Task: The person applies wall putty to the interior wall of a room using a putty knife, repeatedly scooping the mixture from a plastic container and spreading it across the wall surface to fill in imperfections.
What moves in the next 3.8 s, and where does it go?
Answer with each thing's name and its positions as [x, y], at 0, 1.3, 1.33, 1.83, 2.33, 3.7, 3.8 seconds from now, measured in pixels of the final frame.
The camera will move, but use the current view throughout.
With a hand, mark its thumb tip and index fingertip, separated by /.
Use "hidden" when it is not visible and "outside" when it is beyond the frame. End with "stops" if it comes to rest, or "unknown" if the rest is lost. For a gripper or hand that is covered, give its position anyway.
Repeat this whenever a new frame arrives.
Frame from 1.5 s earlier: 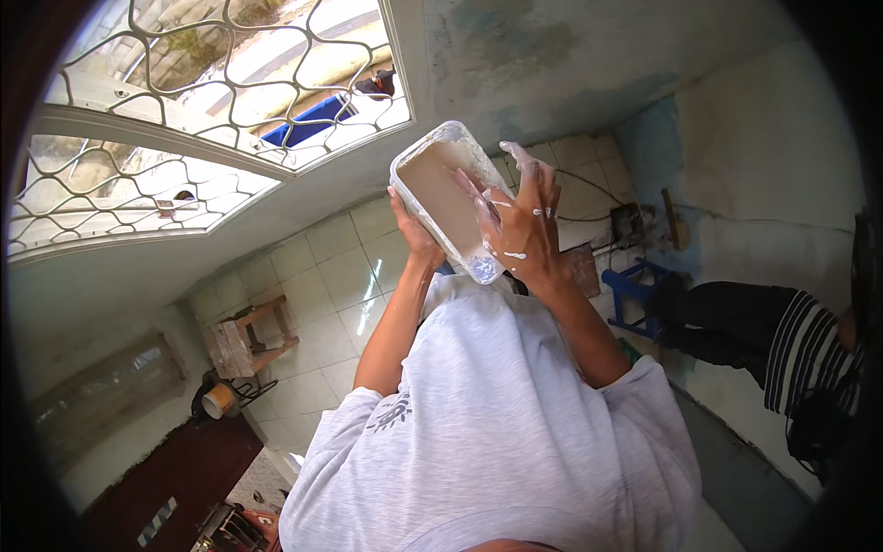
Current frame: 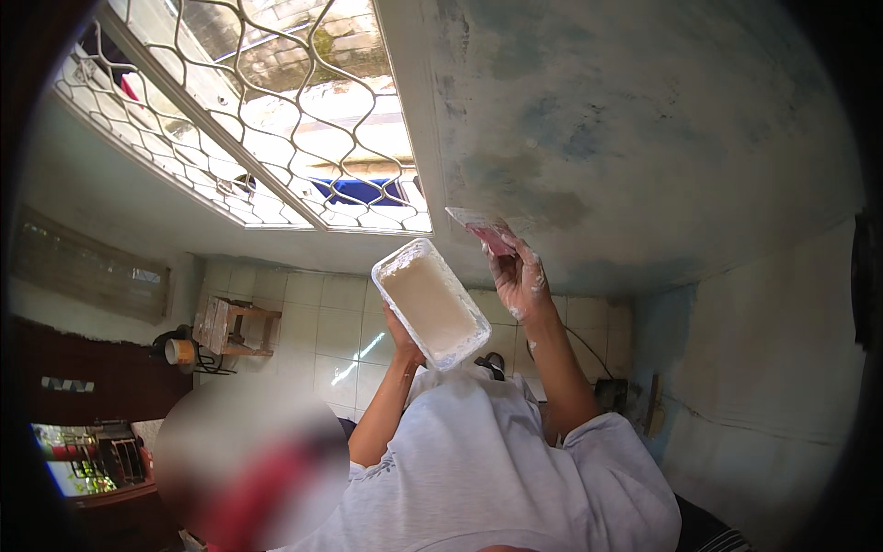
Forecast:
white rectangular plastic putty container: [429, 304] [403, 261] [400, 260] [383, 263] [382, 256] [384, 238] [382, 239]
red putty knife: [484, 230] [530, 128] [535, 117] [481, 246] [526, 144] [503, 198] [521, 165]
left hand: [389, 296]/[419, 279] [371, 261]/[397, 248] [369, 261]/[395, 247] [355, 263]/[378, 254] [353, 255]/[376, 246] [350, 230]/[378, 220] [346, 230]/[374, 220]
right hand: [510, 236]/[503, 230] [561, 129]/[539, 124] [568, 124]/[546, 119] [496, 240]/[495, 240] [548, 155]/[539, 154] [523, 193]/[519, 194] [552, 166]/[546, 166]

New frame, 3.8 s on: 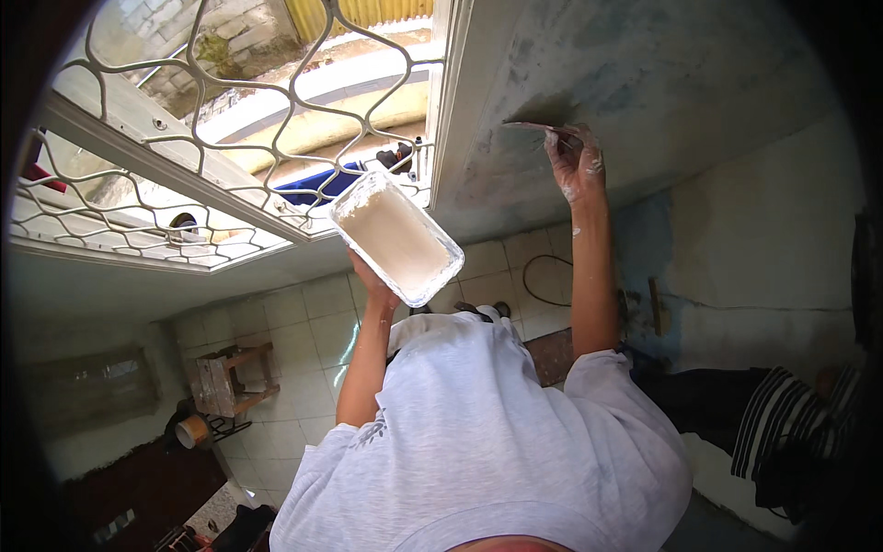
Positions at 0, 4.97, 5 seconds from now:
white rectangular plastic putty container: [396, 237] [451, 254] [451, 254]
red putty knife: [539, 128] [525, 200] [518, 203]
left hand: [352, 241]/[377, 219] [415, 262]/[434, 237] [414, 262]/[433, 237]
right hand: [574, 126]/[566, 126] [541, 193]/[530, 195] [532, 198]/[521, 201]

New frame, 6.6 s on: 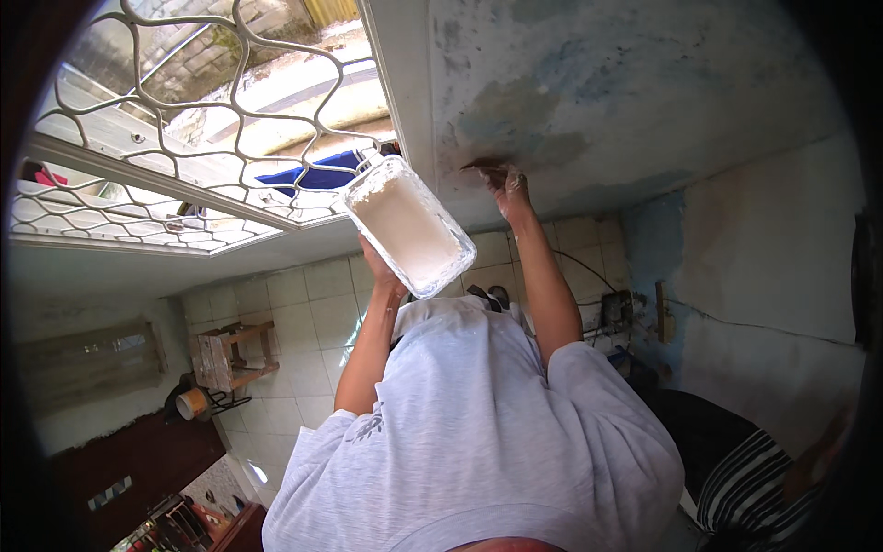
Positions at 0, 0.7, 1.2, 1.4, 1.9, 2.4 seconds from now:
white rectangular plastic putty container: [408, 226] [403, 233] [395, 246] [386, 250] [380, 236] [378, 239]
red putty knife: [487, 168] [481, 193] [503, 187] [471, 211] [500, 130] [469, 166]
left hand: [363, 229]/[391, 211] [360, 235]/[387, 216] [356, 256]/[380, 235] [348, 264]/[371, 246] [344, 247]/[369, 226] [335, 242]/[360, 222]
right hand: [505, 162]/[494, 165] [491, 184]/[480, 192] [528, 182]/[520, 184] [482, 201]/[475, 204] [534, 133]/[521, 134] [492, 156]/[484, 162]

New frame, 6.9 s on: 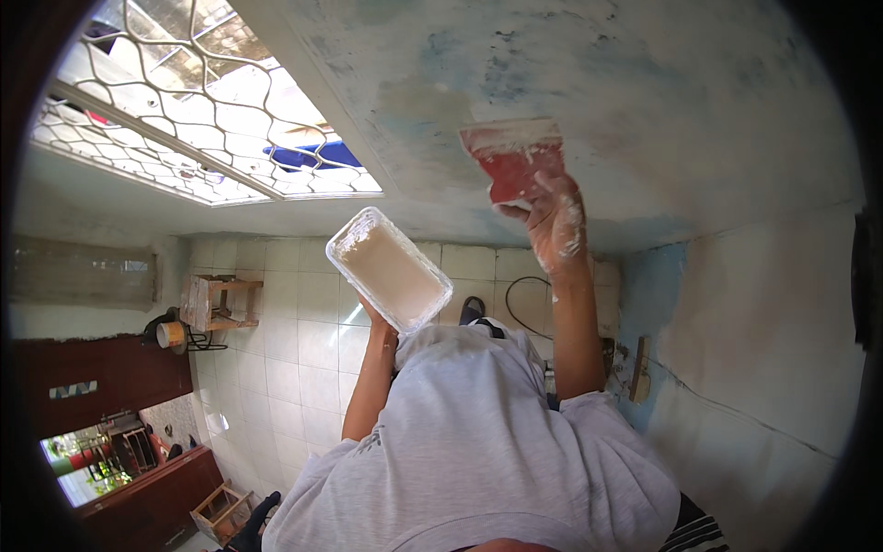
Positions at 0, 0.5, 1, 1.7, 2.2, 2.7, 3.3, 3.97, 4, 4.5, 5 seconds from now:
white rectangular plastic putty container: hidden hidden [362, 232] [333, 233] [312, 234] [308, 221] [310, 233] [348, 240] [349, 241] [383, 239] [406, 254]
red putty knife: [515, 157] [503, 208] [470, 215] [490, 111] [453, 206] [458, 83] [419, 165] [484, 223] [483, 224] [583, 86] [503, 120]
right hand: [554, 177]/[547, 168] [506, 237]/[510, 226] [470, 215]/[471, 211] [494, 140]/[500, 132] [456, 206]/[457, 202] [472, 106]/[479, 100] [433, 153]/[426, 155] [491, 222]/[492, 218] [491, 222]/[491, 218] [627, 109]/[607, 98] [542, 124]/[521, 121]

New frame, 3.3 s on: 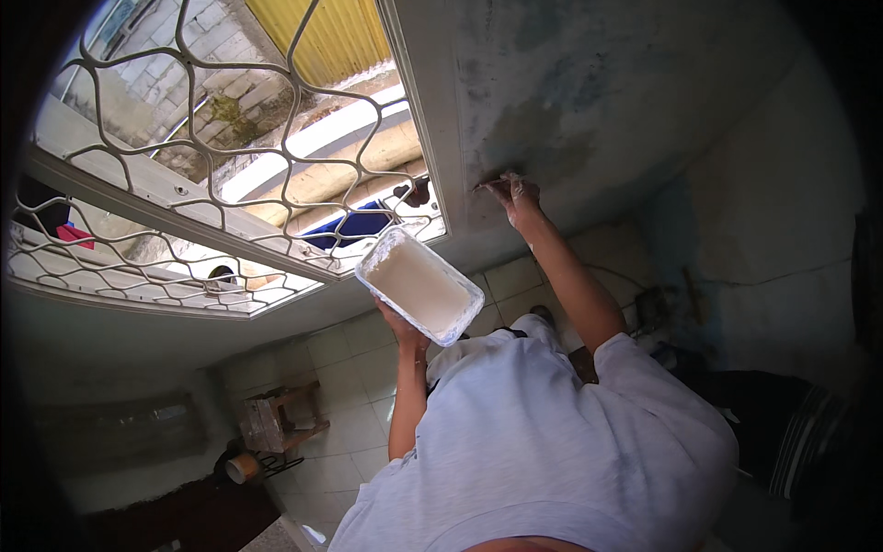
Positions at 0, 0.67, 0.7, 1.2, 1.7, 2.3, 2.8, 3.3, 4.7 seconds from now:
white rectangular plastic putty container: [418, 287] [457, 279] [459, 279] [495, 264] [522, 269] [520, 270] [539, 254] hidden hidden
red putty knife: [497, 185] [555, 220] [552, 222] [655, 85] [576, 122] [581, 182] [665, 99] [552, 215] [576, 131]
left hand: [377, 293]/[396, 271] [434, 288]/[451, 269] [436, 287]/[454, 268] [472, 273]/[488, 253] [496, 282]/[509, 259] [499, 286]/[511, 260] [516, 267]/[531, 244] unknown
right hand: [506, 170]/[500, 174] [561, 216]/[558, 213] [558, 217]/[555, 214] [684, 95]/[668, 90] [603, 117]/[588, 119] [597, 172]/[587, 174] [686, 112]/[671, 106] [554, 214]/[548, 212] [601, 129]/[591, 131]

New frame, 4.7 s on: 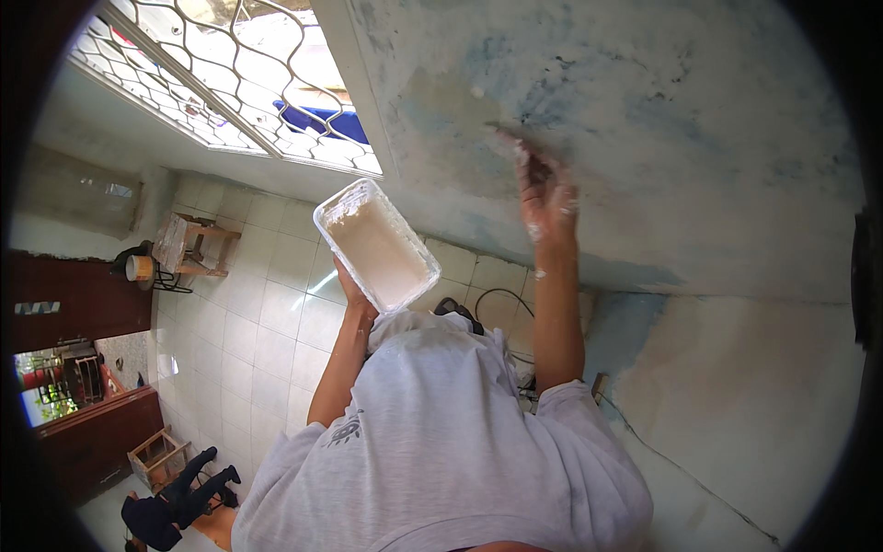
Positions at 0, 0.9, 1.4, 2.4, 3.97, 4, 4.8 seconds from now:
white rectangular plastic putty container: hidden [369, 244] [355, 235] [391, 229] [416, 240] [416, 239] [396, 230]
red putty knife: [519, 142] [366, 238] [362, 240] [534, 143] [646, 171] [627, 188] [502, 189]
right hand: [550, 158]/[538, 153] [372, 276]/[381, 241] [371, 253]/[399, 233] [567, 165]/[555, 157] [655, 201]/[636, 184] [651, 207]/[631, 189] [529, 189]/[511, 184]

